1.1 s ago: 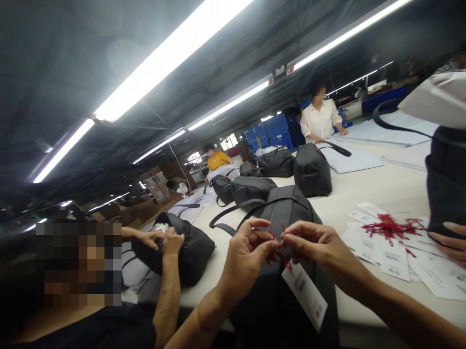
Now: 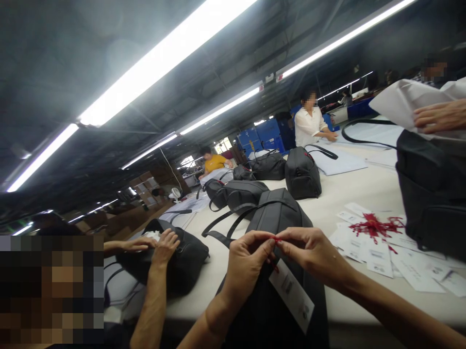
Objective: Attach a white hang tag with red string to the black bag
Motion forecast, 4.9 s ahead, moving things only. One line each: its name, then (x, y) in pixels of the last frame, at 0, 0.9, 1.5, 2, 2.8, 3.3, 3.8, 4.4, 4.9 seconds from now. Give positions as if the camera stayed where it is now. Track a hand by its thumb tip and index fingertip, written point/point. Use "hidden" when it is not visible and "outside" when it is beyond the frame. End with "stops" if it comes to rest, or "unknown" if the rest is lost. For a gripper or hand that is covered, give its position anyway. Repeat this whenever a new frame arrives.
white hang tag with red string: (291, 295) (287, 289) (286, 292) (288, 293) (288, 295) (275, 299) (280, 299) (269, 303) (268, 303)
left hand: (277, 240)/(276, 238) (273, 237)/(273, 246) (292, 234)/(289, 237) (291, 236)/(288, 234) (260, 256)/(264, 259) (259, 244)/(259, 256) (265, 241)/(267, 248) (268, 246)/(274, 242) (262, 251)/(268, 246)
right hand: (277, 243)/(267, 245) (272, 244)/(261, 233) (290, 232)/(288, 233) (286, 225)/(289, 231) (257, 237)/(264, 246) (260, 239)/(264, 248) (264, 233)/(268, 243) (270, 240)/(271, 254) (266, 251)/(262, 249)

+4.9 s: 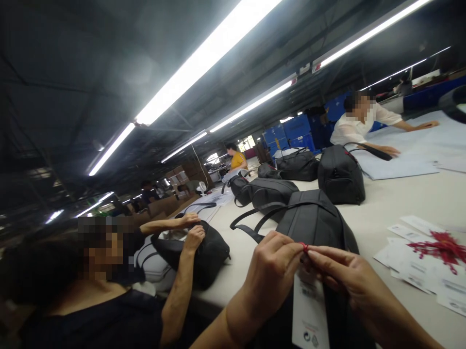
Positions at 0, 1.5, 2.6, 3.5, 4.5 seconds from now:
white hang tag with red string: (309, 310) (299, 303) (305, 276) (305, 300) (304, 309)
left hand: (302, 253)/(308, 249) (296, 251)/(302, 248) (301, 248)/(301, 253) (314, 254)/(313, 257) (315, 253)/(323, 256)
right hand: (308, 253)/(299, 251) (298, 255)/(300, 257) (307, 259)/(305, 253) (317, 262)/(321, 262) (323, 247)/(315, 243)

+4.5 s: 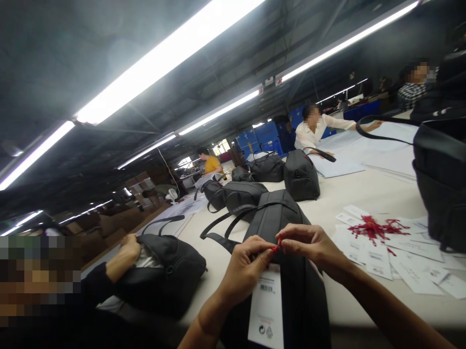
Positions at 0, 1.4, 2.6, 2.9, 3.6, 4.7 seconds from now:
white hang tag with red string: (267, 306) (266, 303) (269, 300) (270, 301) (272, 299) (265, 234)
left hand: (276, 250)/(282, 252) (276, 250)/(276, 252) (270, 247)/(276, 248) (270, 250)/(279, 249) (281, 245)/(283, 245) (268, 232)/(267, 232)
right hand: (281, 244)/(276, 240) (287, 239)/(288, 239) (282, 252)/(272, 242) (281, 249)/(273, 243) (287, 233)/(283, 233) (272, 256)/(268, 271)

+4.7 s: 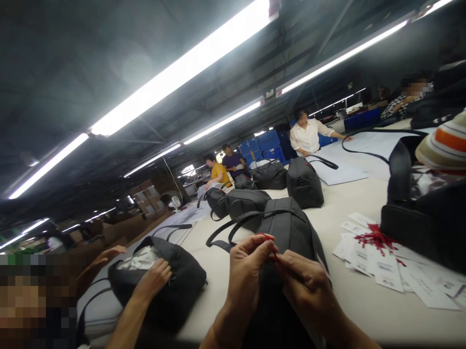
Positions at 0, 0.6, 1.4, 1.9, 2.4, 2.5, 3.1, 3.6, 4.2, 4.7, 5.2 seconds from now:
white hang tag with red string: (269, 242) (266, 252) (262, 278) (265, 301) (266, 306) (266, 294) (268, 282) (314, 262) (289, 279) (301, 285) (310, 301)
left hand: (272, 240)/(271, 240) (267, 239)/(265, 240) (246, 283)/(260, 284) (251, 307)/(249, 321) (255, 308)/(249, 324) (253, 300)/(251, 314) (249, 288)/(251, 298) (244, 299)/(240, 316) (247, 284)/(255, 280) (199, 262)/(202, 273) (260, 318)/(251, 276)
right hand: (277, 264)/(273, 280) (272, 270)/(265, 273) (270, 278)/(263, 284) (281, 287)/(276, 300) (283, 288)/(281, 302) (279, 285)/(279, 296) (288, 274)/(278, 273) (285, 281)/(276, 287) (296, 278)/(282, 268) (290, 273)/(284, 267) (298, 290)/(298, 260)

